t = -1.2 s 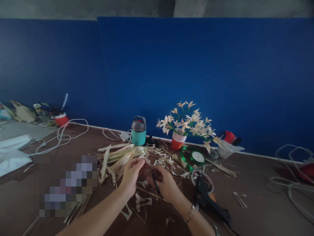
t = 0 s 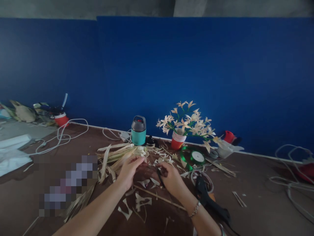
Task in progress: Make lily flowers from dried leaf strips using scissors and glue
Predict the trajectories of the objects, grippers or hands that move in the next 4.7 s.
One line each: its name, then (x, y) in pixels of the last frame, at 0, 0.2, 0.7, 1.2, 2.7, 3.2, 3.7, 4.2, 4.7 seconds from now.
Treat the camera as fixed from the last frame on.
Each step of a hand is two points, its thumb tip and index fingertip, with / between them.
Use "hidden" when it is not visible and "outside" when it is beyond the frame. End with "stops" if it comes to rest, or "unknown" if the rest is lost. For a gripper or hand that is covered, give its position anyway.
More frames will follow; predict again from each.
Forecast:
black-handled scissors: (160, 176) (166, 171) (169, 172) hidden hidden (168, 175) stops
left hand: (145, 158)/(145, 161) (146, 163)/(144, 164) (143, 178)/(147, 178) (145, 175)/(148, 177) (146, 171)/(148, 172) (128, 196)/(132, 197) (124, 190)/(129, 190) (131, 177)/(137, 178) (130, 177)/(135, 178)
right hand: (155, 174)/(155, 170) (167, 175)/(167, 169) (169, 178)/(169, 170) (162, 179)/(160, 178) (164, 180)/(161, 180) (174, 193)/(170, 197) (177, 179)/(173, 182) (163, 187)/(157, 187) (147, 195)/(144, 196)

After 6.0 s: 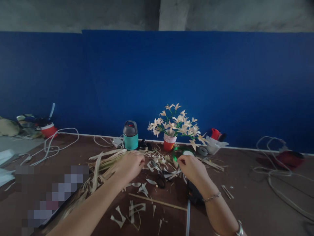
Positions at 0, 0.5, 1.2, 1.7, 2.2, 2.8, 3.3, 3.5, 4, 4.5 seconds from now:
narrow yellow-green dried leaf strip: hidden hidden hidden (170, 152) (157, 155) (159, 158) (161, 160) (162, 161) (164, 185) (154, 160)
left hand: (144, 162)/(143, 164) (162, 156)/(163, 157) (160, 154)/(162, 156) (160, 150)/(161, 151) (154, 167)/(155, 168) (153, 167)/(153, 171) (151, 171)/(153, 173) (152, 171)/(153, 174) (137, 149)/(137, 154) (152, 170)/(152, 168)
right hand: (181, 161)/(178, 165) (179, 160)/(178, 165) (178, 160)/(177, 165) (173, 162)/(171, 165) (152, 167)/(156, 165) (154, 166)/(157, 167) (156, 169)/(158, 175) (155, 171)/(158, 177) (166, 184)/(166, 187) (153, 163)/(150, 164)

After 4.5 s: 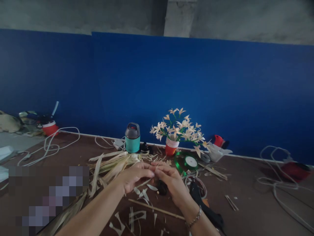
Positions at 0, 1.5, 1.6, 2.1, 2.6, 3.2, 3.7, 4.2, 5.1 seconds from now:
narrow yellow-green dried leaf strip: (156, 165) (160, 168) (160, 168) (168, 163) (169, 162) (158, 168) (156, 169) (164, 160) (162, 165)
left hand: (154, 176)/(155, 174) (154, 173)/(155, 177) (155, 173)/(156, 177) (162, 181)/(161, 184) (155, 177)/(152, 177) (144, 163)/(144, 165) (143, 166)/(145, 170) (154, 168)/(156, 169) (154, 169)/(155, 174)
right hand: (156, 169)/(153, 169) (163, 163)/(168, 171) (164, 163)/(167, 168) (160, 166)/(166, 176) (168, 160)/(175, 172) (162, 170)/(169, 179) (164, 174)/(162, 179) (158, 168)/(158, 172) (159, 171)/(158, 176)

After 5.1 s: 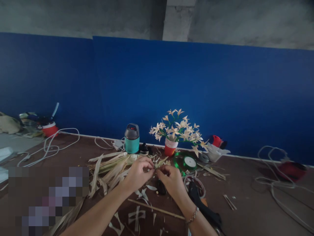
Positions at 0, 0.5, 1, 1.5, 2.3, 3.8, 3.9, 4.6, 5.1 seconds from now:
narrow yellow-green dried leaf strip: (161, 165) (164, 176) (155, 167) (156, 167) (158, 166) (163, 165) (162, 166) (161, 167) (159, 164)
left hand: (153, 169)/(154, 174) (138, 152)/(138, 155) (150, 172)/(152, 174) (162, 177)/(158, 181) (162, 182)/(154, 181) (161, 178)/(159, 180) (160, 176)/(160, 180) (158, 182)/(152, 180) (156, 162)/(153, 178)
right hand: (158, 171)/(157, 176) (162, 179)/(165, 182) (156, 167)/(152, 162) (155, 169)/(159, 178) (157, 166)/(163, 174) (162, 162)/(168, 171) (163, 162)/(163, 166) (161, 164)/(167, 173) (164, 163)/(166, 171)

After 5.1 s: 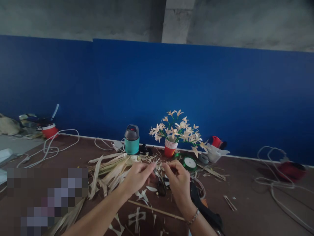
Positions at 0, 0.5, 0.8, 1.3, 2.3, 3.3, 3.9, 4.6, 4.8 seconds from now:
narrow yellow-green dried leaf strip: (159, 165) (153, 172) (151, 173) (162, 171) (157, 170) (157, 173) (159, 170) stops
left hand: (156, 163)/(153, 179) (153, 184)/(153, 188) (151, 186)/(154, 188) (156, 180)/(162, 180) (155, 170)/(155, 174) (156, 178)/(153, 179) (157, 170)/(158, 162) (155, 172)/(159, 172) (152, 171)/(155, 172)
right hand: (164, 164)/(167, 171) (153, 178)/(156, 185) (154, 177)/(153, 186) (158, 179)/(164, 185) (157, 171)/(158, 170) (160, 177)/(160, 179) (162, 173)/(159, 176) (163, 173)/(159, 176) (165, 172)/(159, 171)

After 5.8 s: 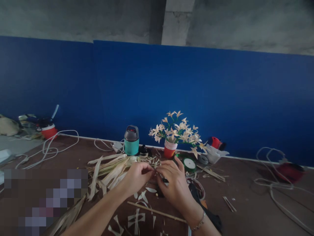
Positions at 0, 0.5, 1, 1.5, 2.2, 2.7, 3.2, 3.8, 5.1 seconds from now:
left hand: (155, 172)/(156, 177) (154, 172)/(155, 176) (153, 171)/(154, 175) (153, 175)/(155, 178) (151, 175)/(154, 177) (152, 175)/(155, 176) (151, 173)/(154, 176) (153, 171)/(156, 175) (162, 175)/(161, 180)
right hand: (159, 174)/(154, 174) (161, 174)/(155, 174) (162, 172)/(157, 172) (160, 175)/(157, 177) (161, 174)/(159, 177) (163, 173)/(160, 176) stops

